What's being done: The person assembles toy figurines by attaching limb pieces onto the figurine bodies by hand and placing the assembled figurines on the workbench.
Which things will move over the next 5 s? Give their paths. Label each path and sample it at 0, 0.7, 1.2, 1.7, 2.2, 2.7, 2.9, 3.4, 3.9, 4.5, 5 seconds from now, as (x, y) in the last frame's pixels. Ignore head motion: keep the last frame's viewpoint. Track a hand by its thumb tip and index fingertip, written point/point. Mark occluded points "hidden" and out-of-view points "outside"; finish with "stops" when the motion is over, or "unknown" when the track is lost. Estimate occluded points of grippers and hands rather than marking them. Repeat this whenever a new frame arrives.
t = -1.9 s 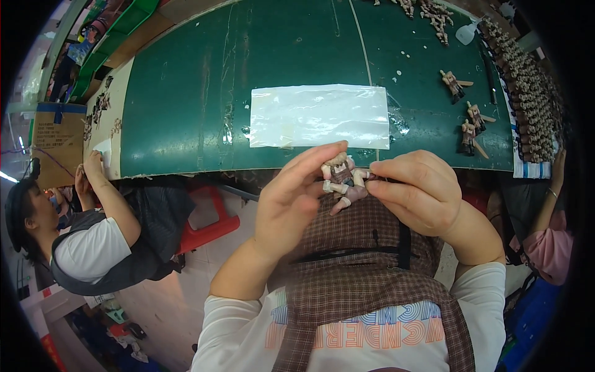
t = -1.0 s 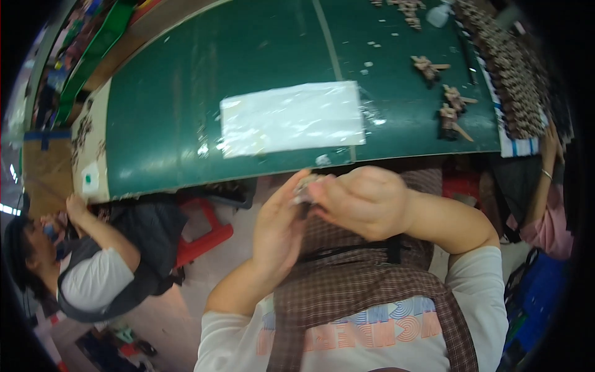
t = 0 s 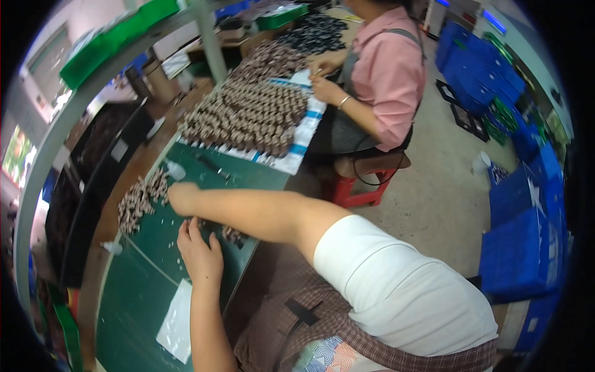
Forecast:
toy figurine body with sword: hidden hidden (250, 330) (211, 346) (198, 344) (200, 344) (196, 344) (189, 347) (195, 344) (230, 346) hidden
figurine arms piece: hidden hidden (171, 295) (173, 309) (207, 341) (213, 339) (214, 339) (203, 344) (205, 344) (238, 347) hidden
left hand: (210, 238)/(197, 222) (228, 238)/(201, 226) (271, 337)/(244, 314) (236, 353)/(203, 333) (223, 346)/(190, 333) (229, 348)/(190, 332) (228, 350)/(190, 332) (193, 355)/(184, 334) (193, 350)/(189, 332) (233, 352)/(231, 338) (255, 346)/(252, 339)
right hand: (176, 204)/(177, 203) (182, 185)/(192, 177) (177, 289)/(175, 284) (181, 304)/(181, 299) (210, 331)/(199, 331) (219, 329)/(208, 329) (223, 329)/(209, 330) (215, 331)/(202, 333) (219, 336)/(198, 336) (257, 345)/(227, 342) (163, 197)/(162, 190)

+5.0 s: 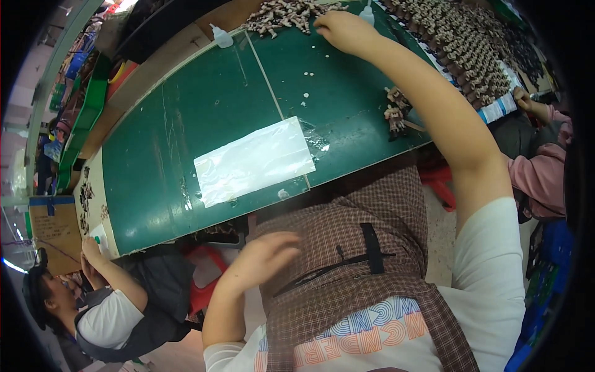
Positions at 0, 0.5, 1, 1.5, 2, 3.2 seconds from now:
toy figurine body with sword: (394, 120) (390, 120) (373, 178) (285, 227) (253, 219) (257, 213)
figurine arms piece: hidden (323, 38) (272, 97) (240, 149) (241, 137) (286, 221)
left hand: (291, 247)/(292, 236) (394, 139)/(376, 101) (372, 207)/(369, 154) (298, 252)/(287, 202) (269, 235)/(253, 194) (276, 244)/(253, 190)
right hand: (316, 33)/(317, 27) (324, 48)/(335, 50) (291, 102)/(293, 93) (255, 151)/(258, 143) (261, 149)/(263, 142) (312, 218)/(296, 206)

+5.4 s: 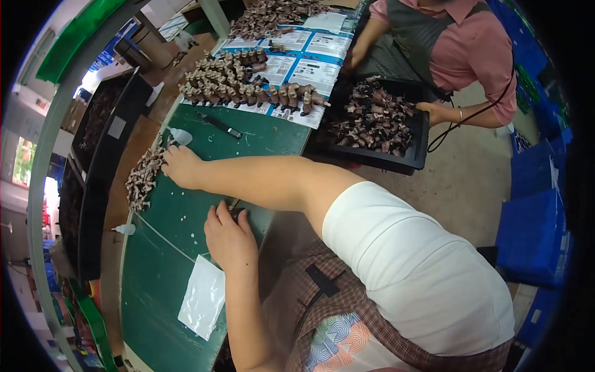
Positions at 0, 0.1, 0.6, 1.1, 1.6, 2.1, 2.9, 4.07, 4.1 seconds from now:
toy figurine body with sword: (232, 215) (233, 218) (231, 271) (243, 326) (235, 334) (210, 339) (210, 338) (238, 339) (242, 339)
figurine arms piece: hidden hidden (201, 200) (195, 282) (194, 293) (190, 291) (237, 322) (258, 329) (261, 328)
left hand: (241, 215)/(218, 202) (240, 220)/(220, 208) (271, 272)/(236, 244) (280, 326)/(254, 299) (271, 333)/(242, 303) (245, 333)/(217, 313) (251, 328)/(215, 313) (254, 329)/(249, 313) (257, 328)/(252, 312)
right hand: (171, 177)/(168, 169) (173, 179)/(174, 172) (211, 203)/(216, 196) (205, 277)/(203, 271) (202, 287)/(201, 283) (202, 287)/(203, 284) (245, 311)/(232, 314) (274, 319)/(246, 325) (276, 319)/(248, 326)

